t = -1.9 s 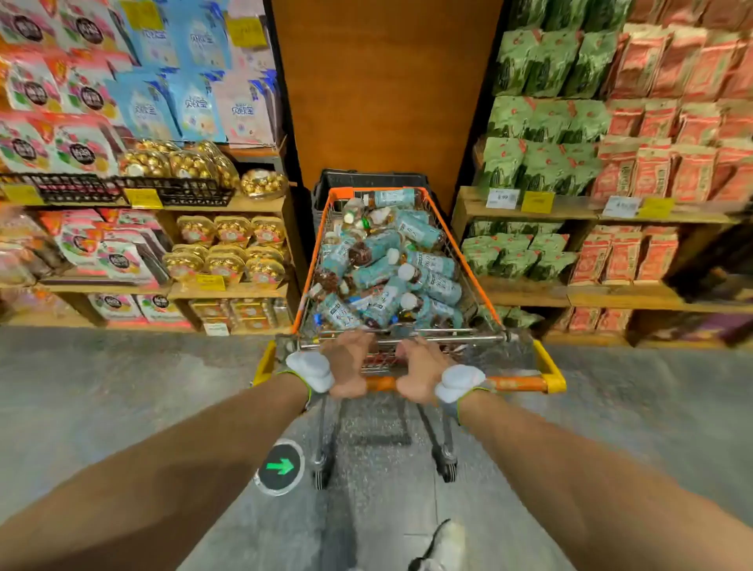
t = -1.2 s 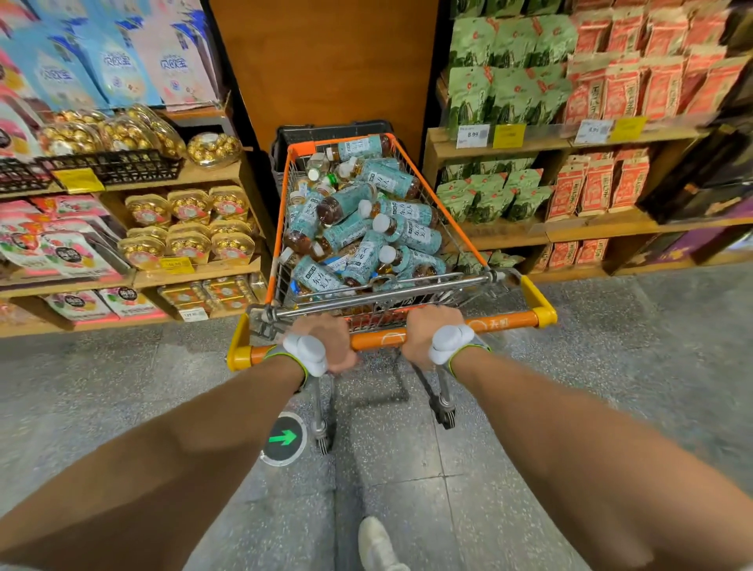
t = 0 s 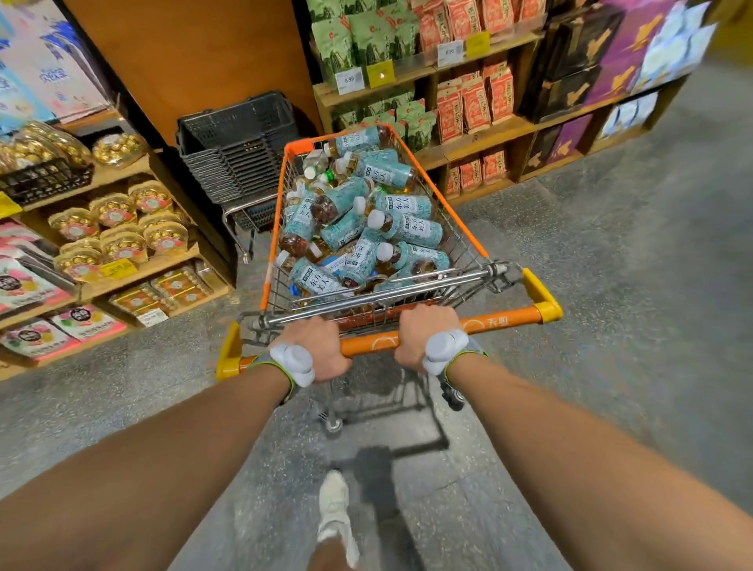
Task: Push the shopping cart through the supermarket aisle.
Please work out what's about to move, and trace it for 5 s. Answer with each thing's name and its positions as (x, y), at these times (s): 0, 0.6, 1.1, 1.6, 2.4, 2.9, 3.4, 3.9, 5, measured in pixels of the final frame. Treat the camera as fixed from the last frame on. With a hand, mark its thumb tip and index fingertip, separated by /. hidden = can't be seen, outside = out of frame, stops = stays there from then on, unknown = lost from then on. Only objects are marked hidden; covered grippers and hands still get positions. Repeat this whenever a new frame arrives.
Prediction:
orange-trimmed shopping cart: (371, 245) (519, 297) (686, 344) outside outside outside outside outside hidden
left hand: (345, 355)/(322, 352) (457, 417)/(433, 405) (565, 443)/(539, 424) (684, 446)/(656, 421) outside outside outside outside unknown
right hand: (402, 340)/(415, 344) (528, 419)/(541, 427) (651, 476)/(676, 496) outside outside outside outside outside unknown

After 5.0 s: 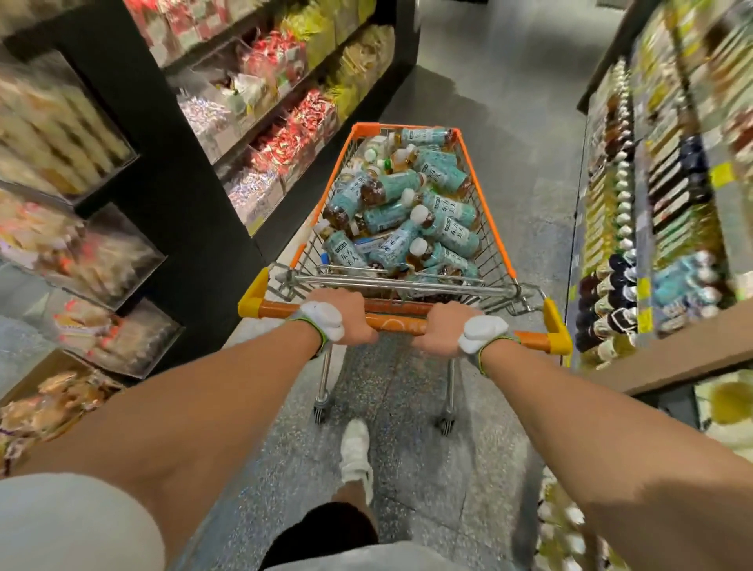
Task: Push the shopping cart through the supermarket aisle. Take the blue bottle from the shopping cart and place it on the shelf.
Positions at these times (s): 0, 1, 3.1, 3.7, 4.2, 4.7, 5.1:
orange-trimmed shopping cart: (402, 235) (453, 128) (506, 138) (530, 129) stops
left hand: (378, 337)/(347, 332) (471, 157)/(446, 157) (457, 89)/(451, 88) (554, 92)/(554, 90) (583, 118)/(580, 116) (621, 133)/(586, 143) (617, 144)/(591, 144)
right hand: (412, 341)/(440, 341) (489, 155)/(501, 153) (484, 109)/(480, 118) (586, 113)/(578, 123) (609, 124)/(615, 131) (623, 143)/(641, 148) (621, 153)/(635, 151)

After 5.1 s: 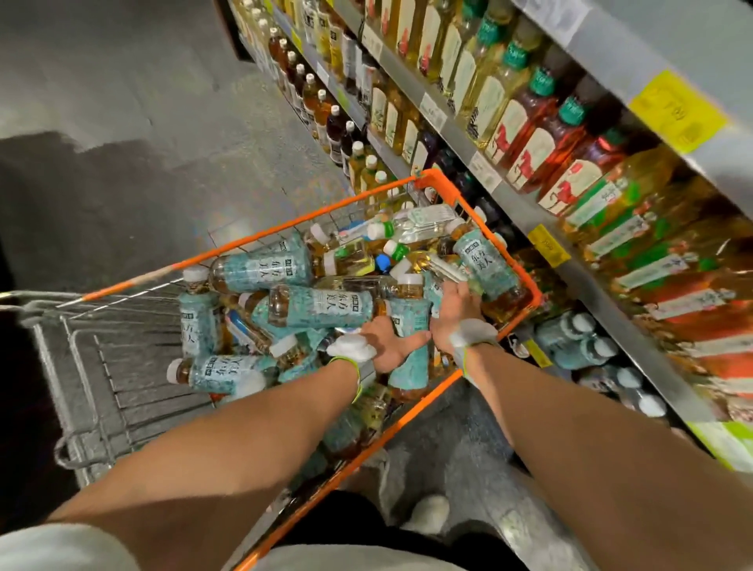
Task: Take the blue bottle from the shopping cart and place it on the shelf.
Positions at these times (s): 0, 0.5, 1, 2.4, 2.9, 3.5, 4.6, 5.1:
blue-label tea bottle: (408, 336) (454, 315) outside outside outside outside outside outside
blue-label tea bottle: (439, 297) (515, 291) outside outside outside outside outside outside
left hand: (429, 331)/(394, 347) (503, 329)/(456, 311) outside outside outside outside outside outside
right hand: (435, 317)/(444, 293) (501, 311)/(538, 286) outside outside outside outside outside outside

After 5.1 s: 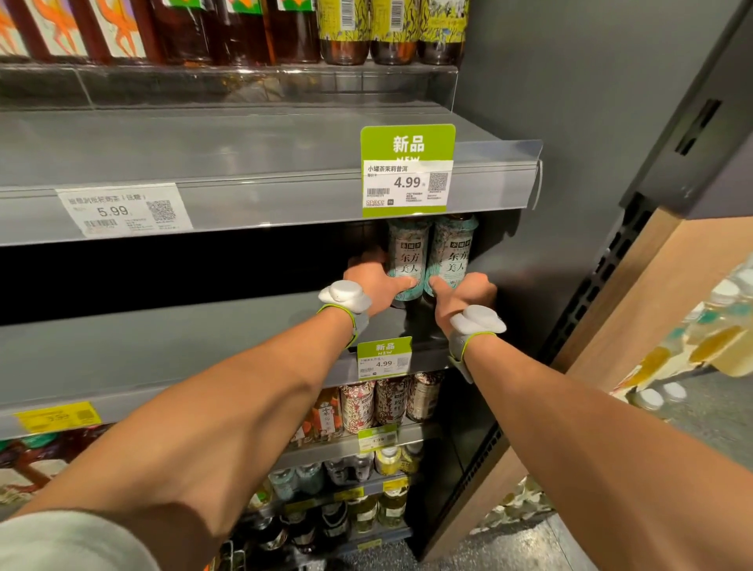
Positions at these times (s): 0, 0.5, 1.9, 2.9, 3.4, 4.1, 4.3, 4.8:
blue-label tea bottle: hidden hidden outside outside outside outside outside (163, 506)
blue-label tea bottle: hidden hidden hidden (116, 570) outside outside outside (230, 445)
left hand: (419, 278)/(389, 265) (422, 274)/(384, 268) outside outside outside outside outside (75, 464)/(85, 456)
right hand: (433, 275)/(454, 294) (438, 280)/(452, 298) outside outside/(128, 548) (123, 559)/(127, 546) outside outside (184, 487)/(228, 413)

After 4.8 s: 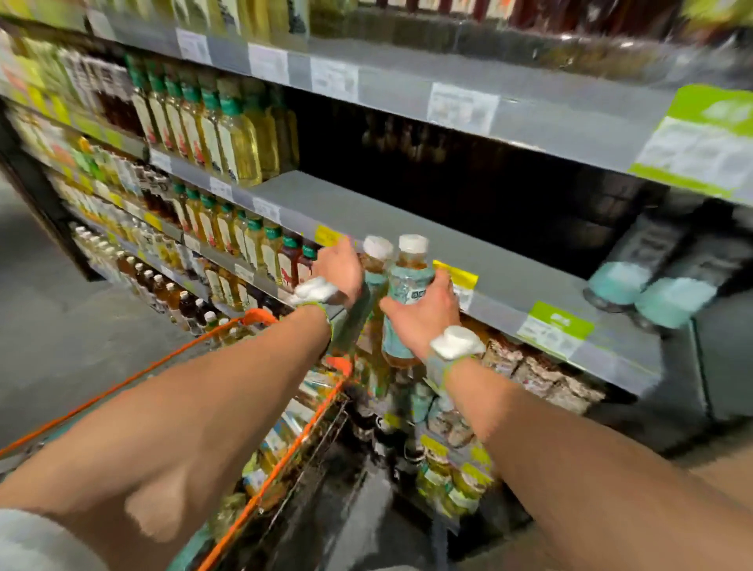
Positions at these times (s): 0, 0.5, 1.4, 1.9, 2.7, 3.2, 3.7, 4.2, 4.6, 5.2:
blue-label tea bottle: (368, 294) (537, 215) (515, 214) (508, 214) (505, 221) (512, 225) (561, 237) (580, 240) (582, 238) (589, 232)
blue-label tea bottle: (408, 299) (572, 221) (545, 232) (545, 234) (550, 234) (559, 239) (604, 254) (634, 264) (644, 270) (689, 281)
left hand: (336, 254)/(338, 257) (486, 176)/(497, 193) unknown
right hand: (376, 300)/(416, 283) (524, 230)/(577, 206) (529, 227)/(564, 222) (530, 225)/(567, 223) (531, 225)/(575, 229) (537, 237)/(586, 244) (576, 253)/(630, 261) (602, 263)/(659, 270) (610, 268)/(670, 277) (654, 310)/(716, 293)

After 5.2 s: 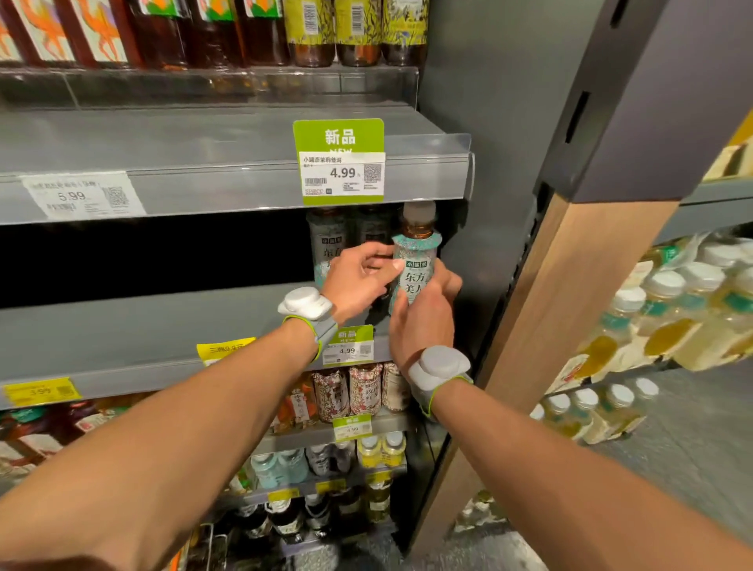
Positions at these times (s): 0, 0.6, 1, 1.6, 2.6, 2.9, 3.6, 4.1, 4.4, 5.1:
blue-label tea bottle: (413, 261) (431, 259) (430, 280) stops
blue-label tea bottle: hidden hidden hidden hidden outside outside outside outside outside (179, 280)
blue-label tea bottle: hidden hidden hidden hidden outside outside outside outside (112, 466) (247, 282)
left hand: (402, 261)/(398, 251) (418, 262)/(411, 252) (359, 294)/(360, 294) (69, 564)/(81, 557) outside outside outside outside outside (166, 250)/(136, 222)
right hand: (406, 293)/(433, 260) (419, 315)/(442, 264) (376, 328)/(380, 315) (115, 525)/(115, 528) outside outside outside outside (52, 435)/(116, 398) (212, 264)/(253, 251)

